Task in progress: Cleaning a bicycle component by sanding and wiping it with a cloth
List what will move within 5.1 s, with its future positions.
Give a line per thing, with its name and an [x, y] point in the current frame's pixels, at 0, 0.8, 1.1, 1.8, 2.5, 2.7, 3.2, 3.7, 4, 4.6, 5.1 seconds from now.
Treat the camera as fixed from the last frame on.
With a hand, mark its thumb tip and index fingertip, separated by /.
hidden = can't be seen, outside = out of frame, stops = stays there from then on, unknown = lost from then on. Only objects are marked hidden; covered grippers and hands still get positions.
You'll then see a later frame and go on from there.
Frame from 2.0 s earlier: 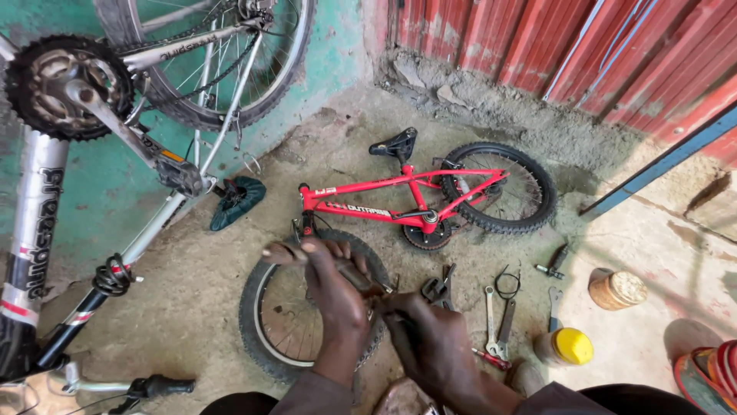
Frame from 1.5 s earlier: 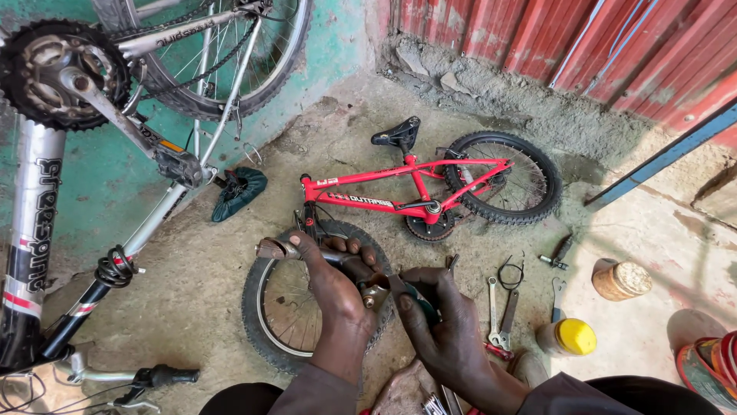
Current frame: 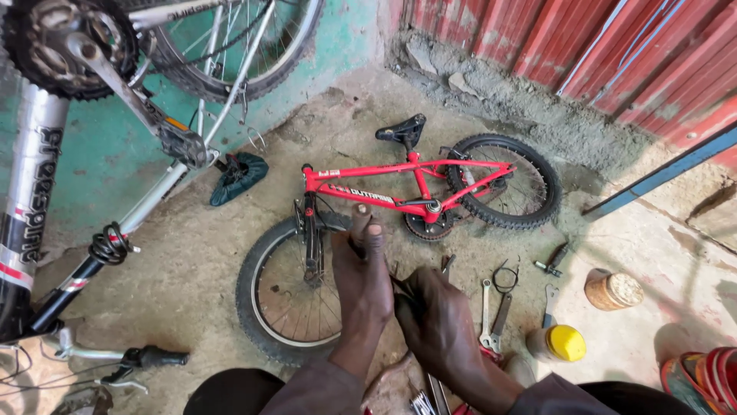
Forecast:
rusty metal bicycle stem: [362, 231] [342, 258] [339, 258] [348, 266] [347, 267] [350, 267] [360, 273] [388, 265] [411, 256] [410, 267] [413, 270]
folded teal-backed sandpaper: [403, 290] [413, 293] [414, 292] [394, 286] [383, 306] [387, 302] [443, 253] [427, 261] [451, 241] [451, 238] [442, 244]
left hand: [373, 227]/[371, 237] [277, 225]/[329, 240] [271, 229]/[333, 242] [306, 240]/[345, 254] [311, 240]/[350, 260] [311, 238]/[351, 255] [327, 244]/[356, 245] [372, 235]/[414, 258] [394, 238]/[407, 249] [385, 235]/[408, 277] [398, 239]/[421, 252]
right hand: [408, 301]/[417, 304] [407, 294]/[416, 299] [403, 294]/[409, 284] [389, 279]/[382, 268] [379, 297]/[374, 286] [383, 295]/[375, 295] [426, 250]/[427, 245] [394, 268]/[418, 247] [415, 256]/[440, 229] [438, 236]/[434, 229] [431, 245]/[426, 228]

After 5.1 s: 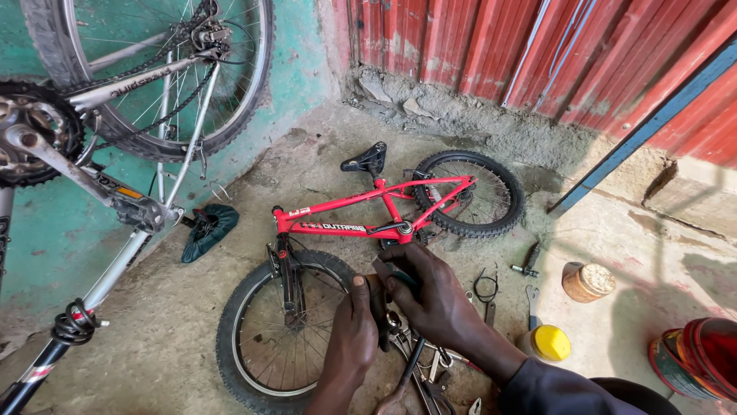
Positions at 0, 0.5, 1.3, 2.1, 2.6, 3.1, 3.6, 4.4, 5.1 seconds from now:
rusty metal bicycle stem: [378, 302] [383, 304] [378, 318] [369, 322] [364, 323] [366, 323] [376, 327] [376, 286] [338, 299]
folded teal-backed sandpaper: [397, 274] [405, 257] [383, 290] [372, 305] [371, 313] [376, 314] [403, 250] [423, 258] [385, 293]
left hand: [357, 275]/[385, 282] [368, 274]/[388, 277] [335, 275]/[372, 289] [331, 280]/[363, 288] [322, 280]/[365, 298] [325, 276]/[370, 291] [339, 273]/[384, 292] [302, 263]/[322, 275] [309, 273]/[319, 280]
right hand: [386, 277]/[380, 260] [399, 261]/[394, 259] [374, 288]/[386, 287] [363, 305]/[378, 304] [368, 312]/[379, 316] [369, 317]/[375, 316] [396, 253]/[401, 257] [397, 274]/[402, 271] [377, 299]/[388, 305]

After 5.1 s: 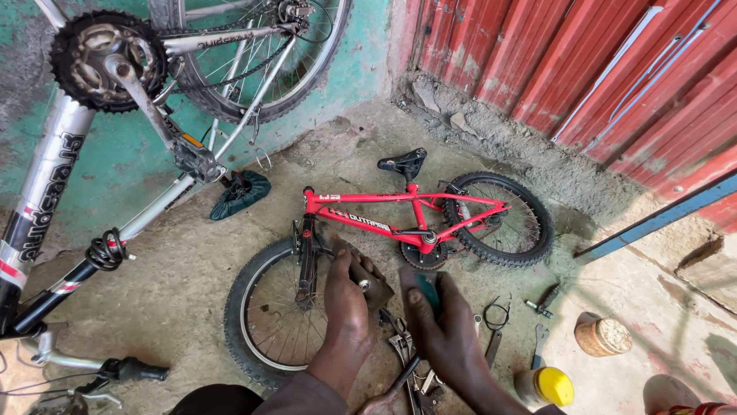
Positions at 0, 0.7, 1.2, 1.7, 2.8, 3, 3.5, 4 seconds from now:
rusty metal bicycle stem: [368, 285] [376, 288] [377, 290] [385, 289] [373, 275] [381, 266] [373, 264] [361, 259]
folded teal-backed sandpaper: [420, 289] [405, 288] [408, 299] [410, 283] [419, 293] [425, 288] [409, 300] [400, 291]
left hand: [346, 253]/[355, 262] [356, 263]/[370, 273] [358, 262]/[369, 269] [372, 272]/[375, 255] [353, 251]/[365, 263] [370, 251]/[385, 276] [360, 253]/[373, 254] [374, 256]/[378, 257]
right hand: [413, 292]/[420, 302] [395, 282]/[406, 293] [398, 297]/[410, 303] [402, 280]/[415, 287] [410, 292]/[423, 308] [416, 283]/[411, 277] [408, 305]/[400, 300] [400, 295]/[400, 293]

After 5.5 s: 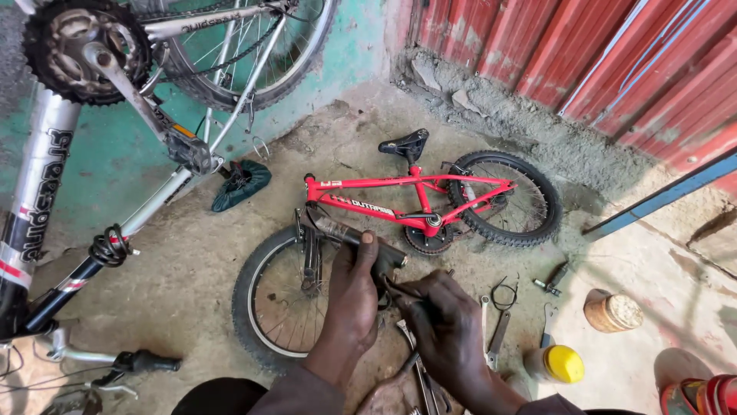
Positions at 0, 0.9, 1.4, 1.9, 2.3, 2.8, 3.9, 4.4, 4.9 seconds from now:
rusty metal bicycle stem: [378, 251] [375, 253] [387, 258] [386, 255] [378, 254] [376, 262] [368, 258] [367, 272] [377, 273]
folded teal-backed sandpaper: [403, 294] [396, 302] [389, 295] [398, 280] [396, 288] [396, 278] [393, 303] [430, 281] [413, 286]
left hand: [367, 236]/[377, 247] [359, 237]/[386, 246] [376, 243]/[390, 250] [365, 247]/[406, 243] [359, 237]/[398, 251] [347, 250]/[390, 252] [331, 240]/[372, 239] [333, 234]/[362, 260] [357, 241]/[372, 262]
right hand: [402, 296]/[397, 294] [411, 307]/[397, 296] [408, 308]/[395, 291] [415, 269]/[409, 259] [401, 288]/[395, 279] [412, 276]/[406, 265] [404, 310]/[394, 303] [431, 277]/[431, 258] [408, 285]/[405, 276]

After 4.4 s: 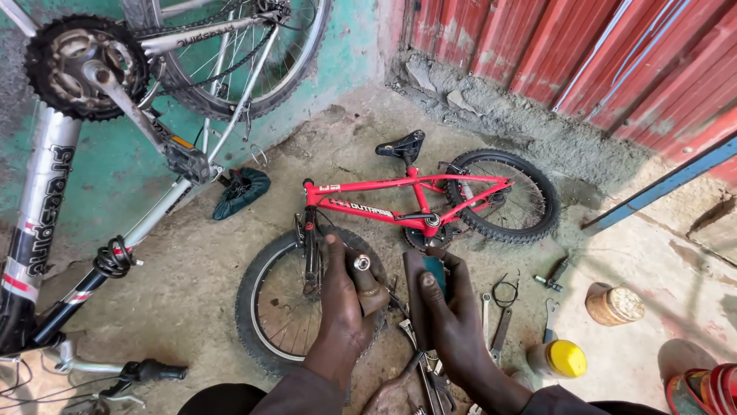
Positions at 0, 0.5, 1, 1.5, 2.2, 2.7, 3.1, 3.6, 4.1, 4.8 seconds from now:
rusty metal bicycle stem: [364, 274] [373, 274] [400, 285] [409, 265] [418, 279] [413, 283] [399, 276] [407, 275] [372, 266] [350, 279]
folded teal-backed sandpaper: [425, 280] [409, 286] [442, 257] [461, 247] [447, 243] [437, 241] [425, 243] [437, 236] [415, 257] [395, 280]
left hand: [329, 238]/[358, 263] [352, 244]/[368, 264] [395, 272]/[395, 265] [365, 275]/[368, 291] [416, 288]/[407, 287] [414, 290]/[399, 293] [404, 285]/[396, 289] [403, 280]/[394, 279] [348, 239]/[367, 235] [303, 234]/[318, 230]
right hand: [426, 277]/[426, 258] [404, 285]/[401, 277] [431, 256]/[440, 256] [450, 247]/[464, 252] [439, 246]/[438, 235] [432, 248]/[426, 235] [419, 249]/[413, 252] [434, 239]/[438, 249] [402, 267]/[423, 262] [381, 289]/[397, 280]

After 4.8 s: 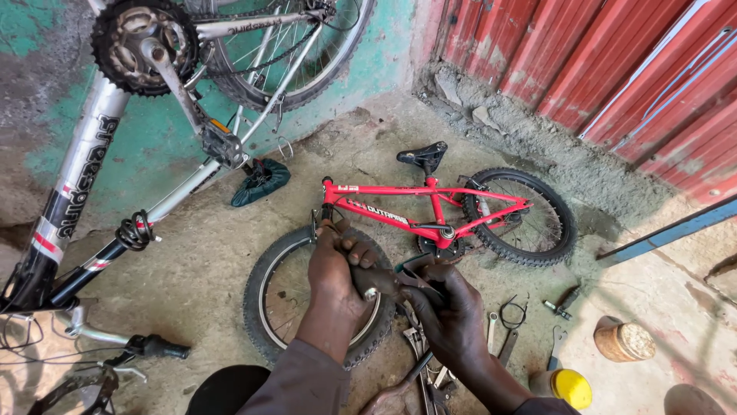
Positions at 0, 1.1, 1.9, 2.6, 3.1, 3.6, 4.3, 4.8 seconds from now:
rusty metal bicycle stem: [368, 278] [380, 283] [385, 259] [398, 260] [408, 266] [380, 280] [362, 287] [345, 275]
folded teal-backed sandpaper: [419, 284] [400, 271] [404, 273] [416, 278] [417, 284] [404, 276] [399, 266] [426, 264]
left hand: [328, 228]/[343, 225] [324, 223]/[352, 239] [351, 236]/[377, 233] [374, 244]/[394, 263] [392, 266]/[398, 288] [318, 234]/[373, 259] [284, 243]/[335, 251] [270, 250]/[312, 251]
right hand: [404, 290]/[421, 284] [404, 281]/[399, 268] [398, 279]/[404, 299] [411, 282]/[407, 279] [408, 278]/[408, 291] [409, 270]/[402, 253] [400, 278]/[399, 264] [427, 289]/[426, 275]

